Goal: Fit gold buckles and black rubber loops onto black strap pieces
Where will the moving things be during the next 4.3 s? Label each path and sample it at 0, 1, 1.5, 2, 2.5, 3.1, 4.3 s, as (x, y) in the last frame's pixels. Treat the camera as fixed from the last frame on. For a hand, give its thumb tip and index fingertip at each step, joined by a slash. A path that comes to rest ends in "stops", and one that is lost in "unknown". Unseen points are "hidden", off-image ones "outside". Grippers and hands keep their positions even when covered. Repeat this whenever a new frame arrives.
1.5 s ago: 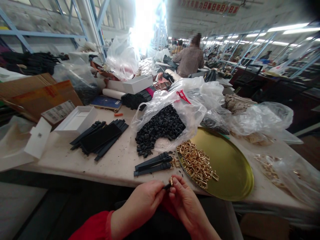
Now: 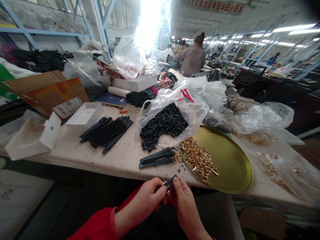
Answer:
black strap piece: (169, 184) (157, 159) (158, 152) (159, 165) (160, 177) (164, 174) (165, 194)
gold buckle: (166, 185) hidden hidden hidden hidden (159, 174) hidden
black rubber loop: hidden (173, 133) (163, 150) (163, 165) (163, 170) (164, 175) (165, 194)
left hand: (168, 186)/(166, 195) (161, 160)/(161, 165) (159, 152)/(159, 160) (161, 169)/(159, 176) (165, 180)/(167, 185) (160, 178)/(162, 165) (167, 201)/(168, 186)
right hand: (174, 179)/(172, 187) (174, 135)/(173, 136) (165, 148)/(166, 154) (168, 168)/(165, 164) (166, 172)/(162, 167) (170, 170)/(165, 174) (170, 190)/(162, 187)

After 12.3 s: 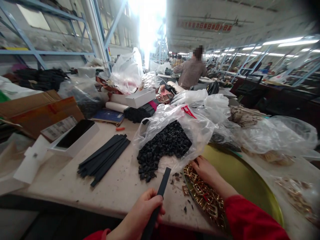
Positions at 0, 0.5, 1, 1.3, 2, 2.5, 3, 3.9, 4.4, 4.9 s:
black strap piece: (158, 200) (154, 196) (151, 192) (154, 194) (169, 223) (167, 190) (168, 202) (163, 231) (168, 221) (169, 235)
black rubber loop: hidden hidden (176, 152) (170, 170) (171, 222) hidden hidden hidden hidden hidden
gold buckle: hidden hidden hidden hidden hidden (187, 187) (176, 211) (165, 225) (163, 221) (163, 238)
right hand: (193, 161)/(192, 159) (194, 183)/(189, 173) (179, 155)/(175, 156) (170, 169)/(171, 172) (165, 232)/(164, 224) (190, 187)/(187, 189) (179, 218)/(175, 215) (170, 230)/(171, 220) (171, 222)/(170, 221) (174, 231)/(171, 233)

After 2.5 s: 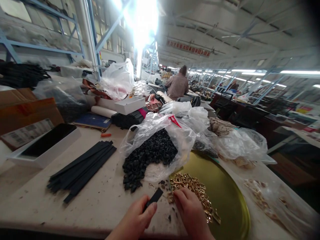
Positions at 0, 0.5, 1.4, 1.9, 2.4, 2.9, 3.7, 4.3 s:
black strap piece: (153, 199) (153, 211) outside (153, 232) outside outside (135, 227) (132, 205)
gold buckle: (173, 195) (161, 219) (149, 236) (147, 233) outside outside hidden hidden
left hand: (157, 204)/(151, 213) (163, 219)/(159, 223) outside outside outside outside (137, 233)/(138, 227) (132, 206)/(131, 214)
right hand: (175, 195)/(173, 197) (164, 227)/(160, 225) (154, 239)/(156, 230) (156, 232)/(155, 232) outside outside (142, 212)/(139, 220) (147, 184)/(144, 182)

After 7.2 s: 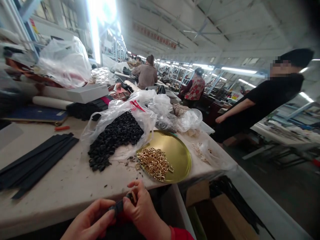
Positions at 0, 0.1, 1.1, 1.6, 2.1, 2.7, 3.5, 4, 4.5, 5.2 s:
black strap piece: (117, 209) (115, 212) (103, 202) (100, 210) (103, 191) (82, 195) stops
gold buckle: (133, 197) (131, 206) (129, 200) (130, 205) (131, 187) (125, 176) stops
black rubber loop: (119, 207) (116, 211) hidden hidden hidden (120, 178) stops
black strap piece: hidden hidden hidden hidden hidden (51, 152) (96, 194) (107, 199) (114, 181) (116, 178)
black rubber loop: hidden hidden hidden hidden hidden (116, 161) (120, 176) (117, 191) hidden hidden
gold buckle: hidden hidden hidden hidden hidden hidden hidden hidden (137, 164) (124, 185)
left hand: (116, 209)/(118, 211) (118, 214)/(119, 215) (111, 208)/(115, 207) (111, 218)/(115, 219) (110, 194)/(107, 203) (52, 156)/(56, 152) (97, 196)/(107, 192) (103, 203)/(99, 217) (112, 183)/(116, 188) (120, 181)/(119, 188)
right hand: (124, 202)/(126, 197) (122, 208)/(120, 205) (116, 197)/(117, 205) (117, 205)/(114, 211) (118, 187)/(116, 189) (116, 161)/(114, 162) (116, 179)/(122, 182) (117, 192)/(121, 188) (137, 167)/(137, 166) (124, 176)/(129, 183)

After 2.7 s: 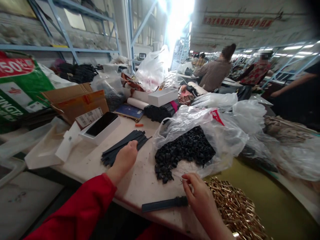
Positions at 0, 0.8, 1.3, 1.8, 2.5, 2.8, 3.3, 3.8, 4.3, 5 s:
black strap piece: (135, 144) (172, 224) outside (188, 214) (200, 224) (194, 239) outside (176, 215) (188, 233) outside
black rubber loop: (184, 179) (196, 212) (195, 238) hidden hidden hidden hidden hidden hidden hidden
gold buckle: hidden hidden hidden (215, 201) outside outside outside (185, 229) (189, 236) outside
left hand: (135, 149)/(137, 145) (176, 233)/(181, 227) outside (188, 219)/(190, 225) (209, 238)/outside outside outside (183, 222)/(180, 227) (179, 232)/(180, 233) outside
right hand: (185, 180)/(182, 179) (194, 217)/(197, 221) outside/(197, 232) (216, 208)/(213, 202) outside outside unknown

